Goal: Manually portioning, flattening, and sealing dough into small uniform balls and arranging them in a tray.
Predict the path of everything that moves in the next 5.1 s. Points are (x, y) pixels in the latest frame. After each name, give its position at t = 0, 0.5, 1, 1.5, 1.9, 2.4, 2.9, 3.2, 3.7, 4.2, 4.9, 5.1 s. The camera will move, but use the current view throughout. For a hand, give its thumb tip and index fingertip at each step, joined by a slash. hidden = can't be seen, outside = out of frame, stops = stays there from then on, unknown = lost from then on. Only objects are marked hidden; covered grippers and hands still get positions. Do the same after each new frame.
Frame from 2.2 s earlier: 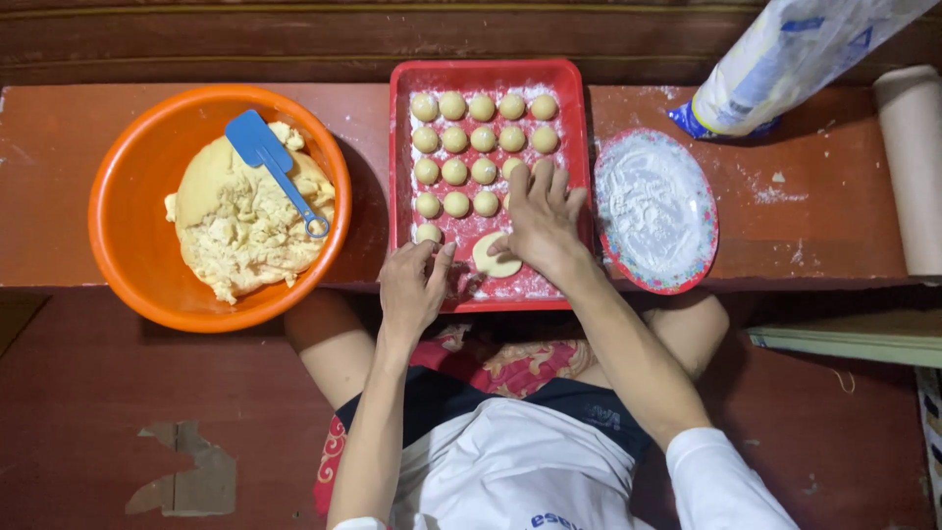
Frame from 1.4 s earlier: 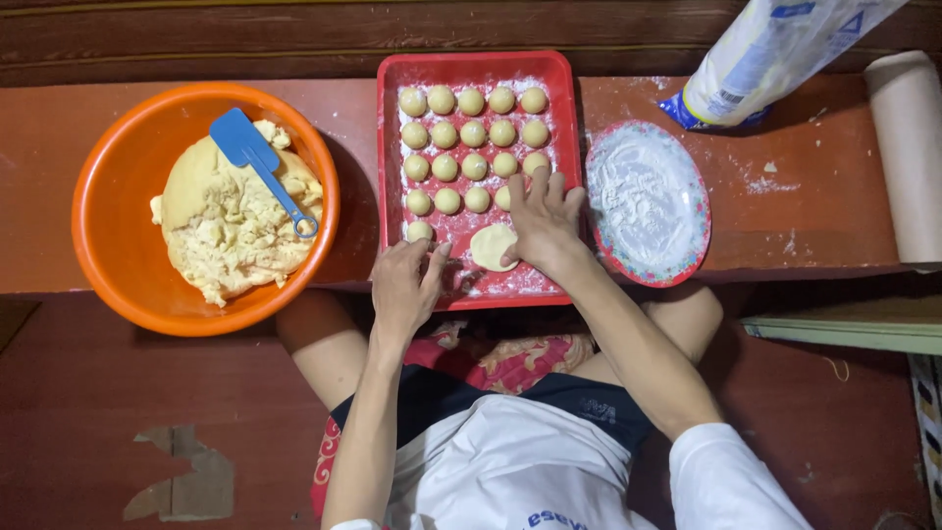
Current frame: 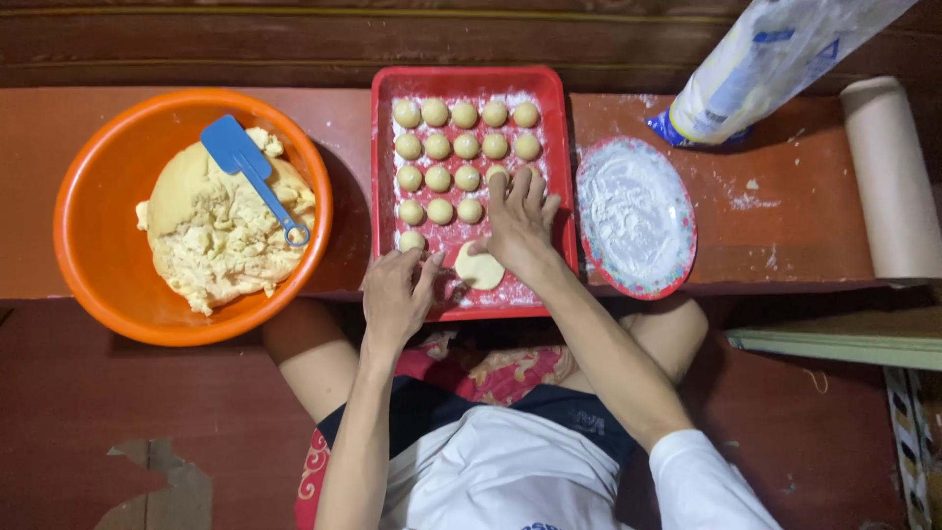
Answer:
flattened dough disc: (478, 265) (477, 261) (478, 268) (510, 249) (512, 251) (520, 249) (515, 243) (517, 245) (516, 245) (516, 244) (517, 248) (519, 252)
left hand: (440, 253)/(430, 264) (439, 255)/(431, 265) (439, 254)/(430, 264) (441, 254)/(430, 263) (444, 256)/(431, 265) (521, 352)/(514, 264) (528, 345)/(518, 263) (531, 344)/(524, 261) (538, 341)/(532, 257) (544, 335)/(537, 253) (547, 323)/(531, 246) (543, 330)/(524, 247)
right hand: (469, 249)/(495, 185) (487, 248)/(486, 228) (488, 272)/(490, 247) (523, 270)/(523, 252) (527, 263)/(520, 251) (551, 240)/(536, 227) (565, 238)/(550, 242) (564, 241)/(553, 247) stops

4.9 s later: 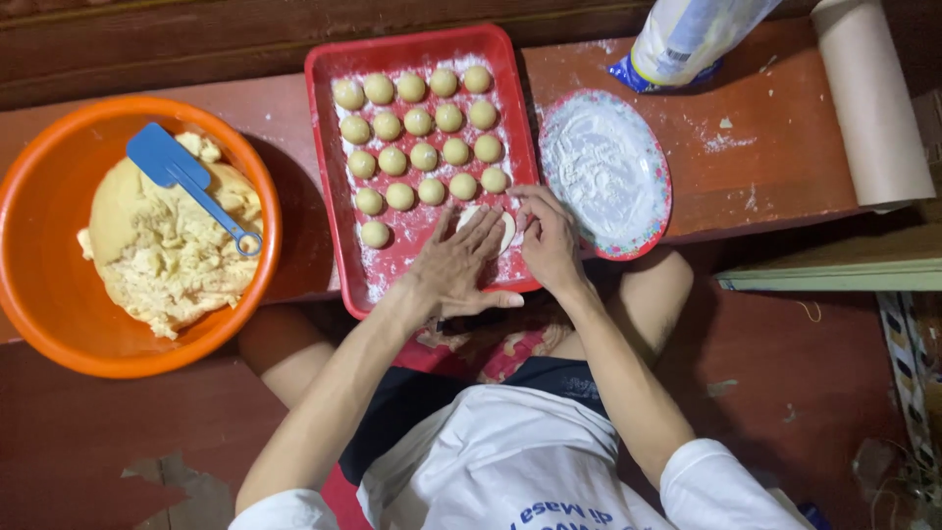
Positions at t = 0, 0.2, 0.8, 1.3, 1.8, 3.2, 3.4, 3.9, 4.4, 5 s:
left hand: (523, 306)/(501, 224) (521, 313)/(493, 227) (517, 318)/(485, 236) (517, 326)/(482, 244) (519, 327)/(495, 239) (530, 302)/(504, 220) (531, 300)/(499, 218) (528, 307)/(483, 230) (483, 269)/(466, 232) (445, 265)/(440, 276)
right hand: (530, 223)/(526, 231) (533, 222)/(527, 230) (534, 220)/(525, 230) (536, 221)/(528, 230) (534, 219)/(532, 225) (533, 218)/(533, 225) (534, 218)/(531, 225) (536, 212)/(531, 224) (515, 245)/(502, 185) (506, 258)/(474, 183)

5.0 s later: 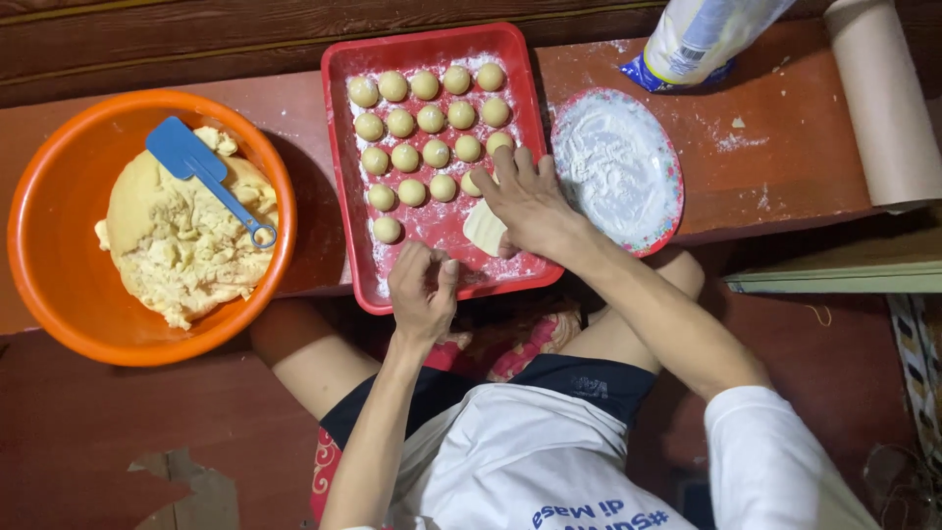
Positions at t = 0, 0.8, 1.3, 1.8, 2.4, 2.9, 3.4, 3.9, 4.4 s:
left hand: (455, 259)/(449, 270) (446, 255)/(442, 271) (448, 256)/(441, 272) (447, 253)/(441, 271) (447, 255)/(444, 275) (455, 259)/(447, 276) (455, 259)/(449, 275) (451, 257)/(448, 273) (435, 251)/(440, 276)
right hand: (515, 257)/(485, 181) (489, 248)/(477, 176) (471, 240)/(471, 158) (466, 248)/(474, 211) (454, 249)/(485, 214) (470, 249)/(502, 223) (472, 270)/(490, 227) (468, 260)/(482, 223) (463, 271)/(478, 235)

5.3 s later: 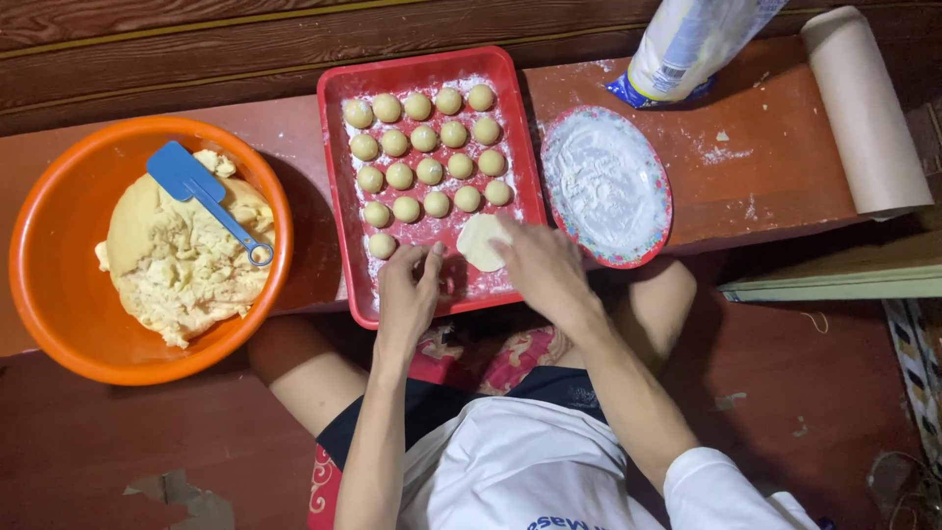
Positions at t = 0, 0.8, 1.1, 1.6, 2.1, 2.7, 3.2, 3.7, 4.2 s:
flattened dough disc: (487, 241) (496, 236) (494, 247) (477, 251) (401, 257) (447, 230) (444, 229) (453, 231) (459, 233)
left hand: (442, 247)/(445, 265) (487, 237)/(472, 238) (492, 244)/(489, 238) (457, 245)/(445, 222) (302, 235)/(383, 191) (422, 223)/(425, 215) (412, 223)/(410, 213) (434, 225)/(429, 217) (436, 228)/(442, 228)
right hand: (495, 247)/(497, 221) (517, 238)/(505, 225) (504, 252)/(499, 210) (489, 241)/(488, 226) (437, 254)/(432, 240) (457, 215)/(461, 201) (451, 216)/(457, 201) (459, 204)/(459, 198) (462, 204)/(459, 206)

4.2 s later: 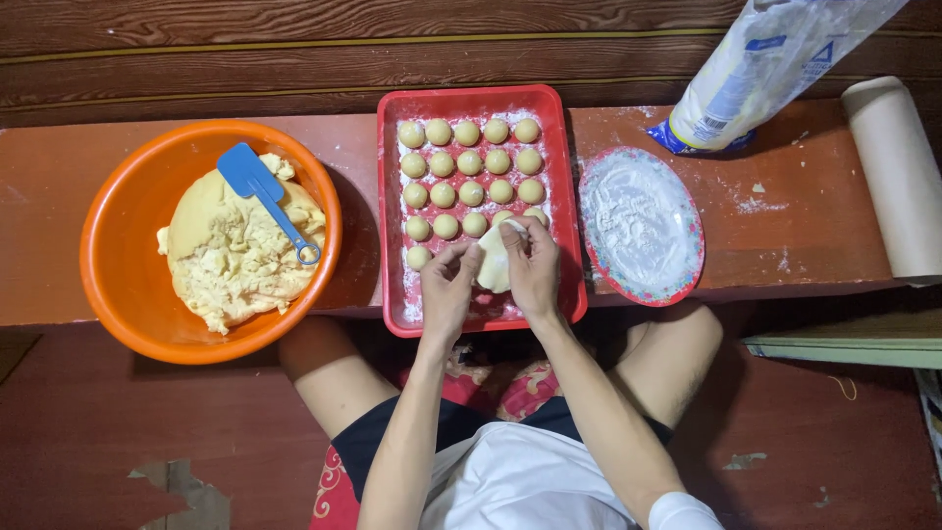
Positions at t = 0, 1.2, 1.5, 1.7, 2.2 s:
flattened dough disc: (497, 255) (495, 265) (492, 266) (487, 264) (508, 271)
left hand: (477, 247)/(481, 248) (468, 245)/(472, 246) (465, 245)/(471, 248) (454, 239)/(464, 241) (482, 252)/(491, 238)
right hand: (505, 228)/(500, 229) (495, 268)/(495, 247) (498, 267)/(496, 246) (501, 261)/(502, 253) (510, 269)/(496, 250)

